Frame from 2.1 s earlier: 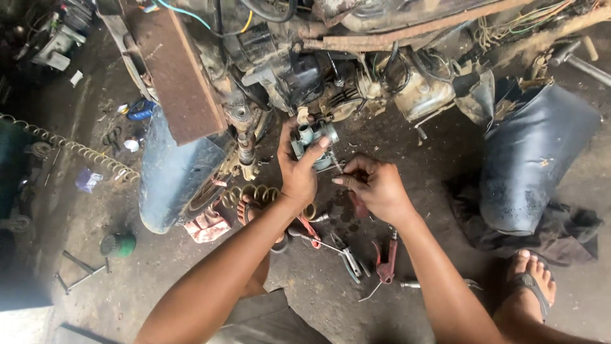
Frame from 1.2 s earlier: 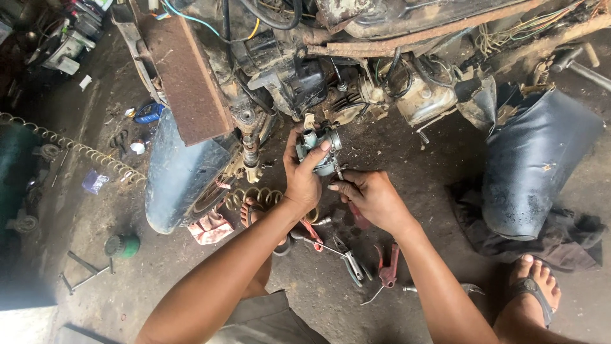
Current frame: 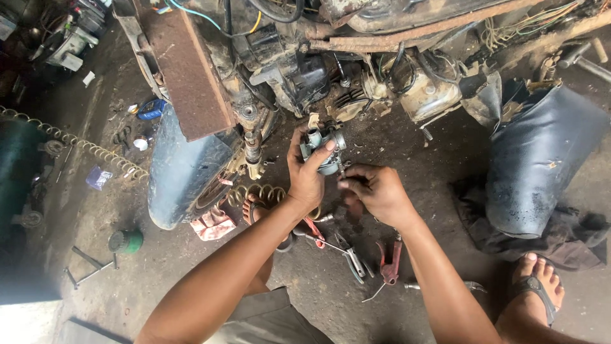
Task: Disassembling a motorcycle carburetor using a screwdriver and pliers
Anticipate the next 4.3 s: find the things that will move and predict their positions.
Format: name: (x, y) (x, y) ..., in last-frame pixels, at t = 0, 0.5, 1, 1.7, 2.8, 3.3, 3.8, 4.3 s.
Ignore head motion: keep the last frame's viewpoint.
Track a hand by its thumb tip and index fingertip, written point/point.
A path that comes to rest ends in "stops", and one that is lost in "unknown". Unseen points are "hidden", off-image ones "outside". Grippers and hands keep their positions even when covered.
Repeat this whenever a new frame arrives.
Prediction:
red-handled screwdriver: (350, 197) (348, 203) (352, 200) (351, 203) (365, 186) (371, 182) (395, 189) (454, 219)
left hand: (335, 144)/(320, 128) (323, 141)/(309, 128) (332, 144)/(319, 130) (325, 144)/(312, 132) (327, 139)/(316, 134) (319, 134)/(312, 132) (317, 132)/(309, 133) (339, 141)/(324, 129)
right hand: (343, 182)/(342, 183) (332, 191)/(340, 190) (336, 186)/(341, 189) (334, 191)/(342, 187) (339, 169)/(343, 166) (341, 177)/(344, 172) (378, 197)/(387, 197) (362, 153)/(343, 154)

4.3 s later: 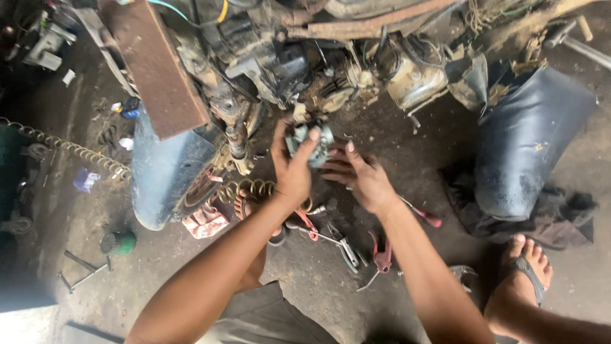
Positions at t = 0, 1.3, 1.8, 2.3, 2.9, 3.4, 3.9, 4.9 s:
metal carburetor body: (308, 140) (317, 137) (301, 137) (297, 134) (283, 134) (294, 136) (292, 132) (273, 123)
carburetor float bowl: (319, 157) (327, 159) (324, 156) (326, 156) (361, 150) (376, 194) (371, 206) (371, 205)
left hand: (321, 133)/(307, 121) (298, 129)/(307, 123) (280, 121)/(311, 109) (273, 115)/(315, 105) (256, 124)/(311, 119) (271, 130)/(324, 129) (264, 130)/(320, 119) (235, 128)/(300, 99)
right hand: (347, 144)/(329, 146) (341, 152)/(331, 143) (340, 161)/(332, 137) (339, 161)/(333, 138) (374, 153)/(365, 137) (379, 191)/(379, 184) (379, 206)/(377, 197) (387, 202)/(381, 197)

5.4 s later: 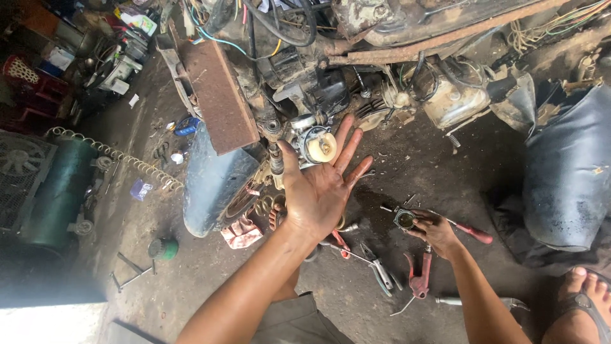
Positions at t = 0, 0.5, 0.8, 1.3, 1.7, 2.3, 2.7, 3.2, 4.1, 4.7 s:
metal carburetor body: (314, 140) (316, 141) (318, 140) (314, 140) (314, 141) (318, 145) (332, 155) (342, 159) (353, 167) (354, 167)
carburetor float bowl: (405, 220) (406, 221) (406, 220) (403, 191) (402, 178) (402, 197) (409, 230) (409, 233) hidden hidden
left hand: (277, 145)/(337, 120) (278, 142)/(341, 121) (280, 141)/(343, 123) (282, 136)/(340, 117) (282, 137)/(341, 121) (283, 138)/(340, 121) (300, 143)/(368, 148) (314, 146)/(375, 161) (325, 148)/(371, 163) (327, 149)/(375, 168)
right hand: (422, 219)/(414, 212) (423, 220)/(416, 213) (422, 220)/(416, 213) (417, 194)/(411, 185) (417, 183)/(409, 166) (415, 201)/(409, 192) (414, 230)/(415, 220) (414, 217)/(417, 220) (380, 178)/(376, 172) (381, 174)/(377, 170)

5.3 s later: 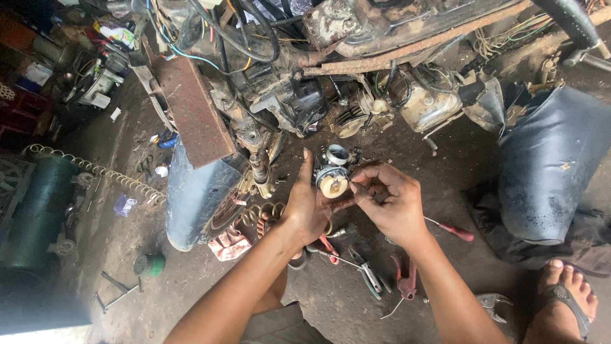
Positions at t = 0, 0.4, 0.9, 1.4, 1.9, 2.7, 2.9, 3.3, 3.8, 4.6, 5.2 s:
left hand: (304, 152)/(340, 164) (308, 155)/(338, 162) (308, 157)/(331, 166) (316, 153)/(337, 168) (322, 156)/(343, 165) (323, 155)/(347, 168) (321, 156)/(343, 167) (316, 157)/(362, 164) (311, 155)/(369, 154) (307, 162)/(351, 168) (302, 159)/(358, 164)
right hand: (357, 187)/(356, 179) (359, 181)/(353, 174) (358, 185)/(354, 180) (356, 184)/(356, 183) (360, 187)/(361, 184) (359, 192)/(359, 190) (356, 191)/(355, 186) (354, 196)/(351, 191) (357, 190)/(359, 174) (364, 177)/(364, 170) (345, 184)/(348, 176)

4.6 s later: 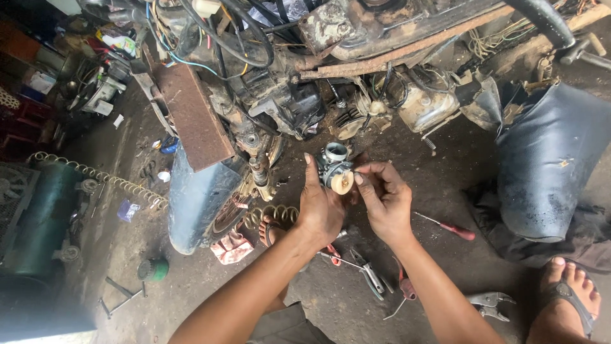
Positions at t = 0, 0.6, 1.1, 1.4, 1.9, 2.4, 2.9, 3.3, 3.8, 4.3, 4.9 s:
left hand: (305, 163)/(349, 168) (300, 160)/(356, 164) (301, 157)/(351, 166) (304, 156)/(354, 159) (305, 150)/(344, 154) (315, 151)/(343, 160) (322, 150)/(342, 164) (323, 156)/(345, 167) (313, 162)/(337, 170) (322, 153)/(343, 168) (329, 146)/(348, 158)
right hand: (362, 177)/(362, 169) (343, 184)/(346, 176) (350, 184)/(349, 183) (352, 181)/(354, 175) (348, 184)/(353, 172) (362, 176)/(363, 172) (372, 171)/(371, 164) (383, 166)/(384, 159) (351, 180)/(354, 168) (352, 184)/(353, 178) (352, 187)/(354, 178)

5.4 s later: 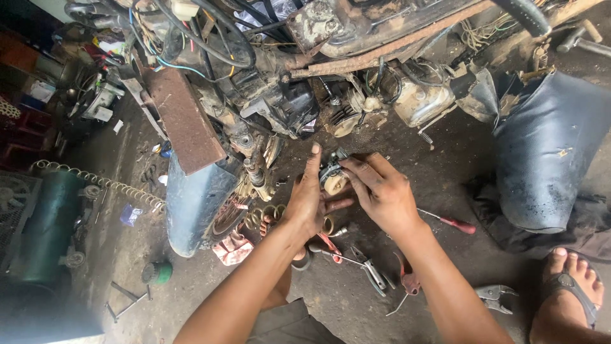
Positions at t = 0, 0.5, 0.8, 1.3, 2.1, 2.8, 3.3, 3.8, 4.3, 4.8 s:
left hand: (316, 148)/(337, 168) (314, 159)/(322, 183) (315, 157)/(327, 183) (317, 157)/(336, 184) (317, 154)/(338, 182) (310, 150)/(339, 179) (309, 151)/(333, 177) (310, 154)/(332, 180) (312, 150)/(335, 176) (313, 151)/(336, 176)
right hand: (348, 173)/(342, 167) (341, 177)/(336, 170) (333, 180)/(330, 172) (335, 179)/(328, 174) (339, 175)/(333, 172) (339, 170)/(336, 168) (339, 174)/(335, 166) (339, 169)/(335, 162) stops

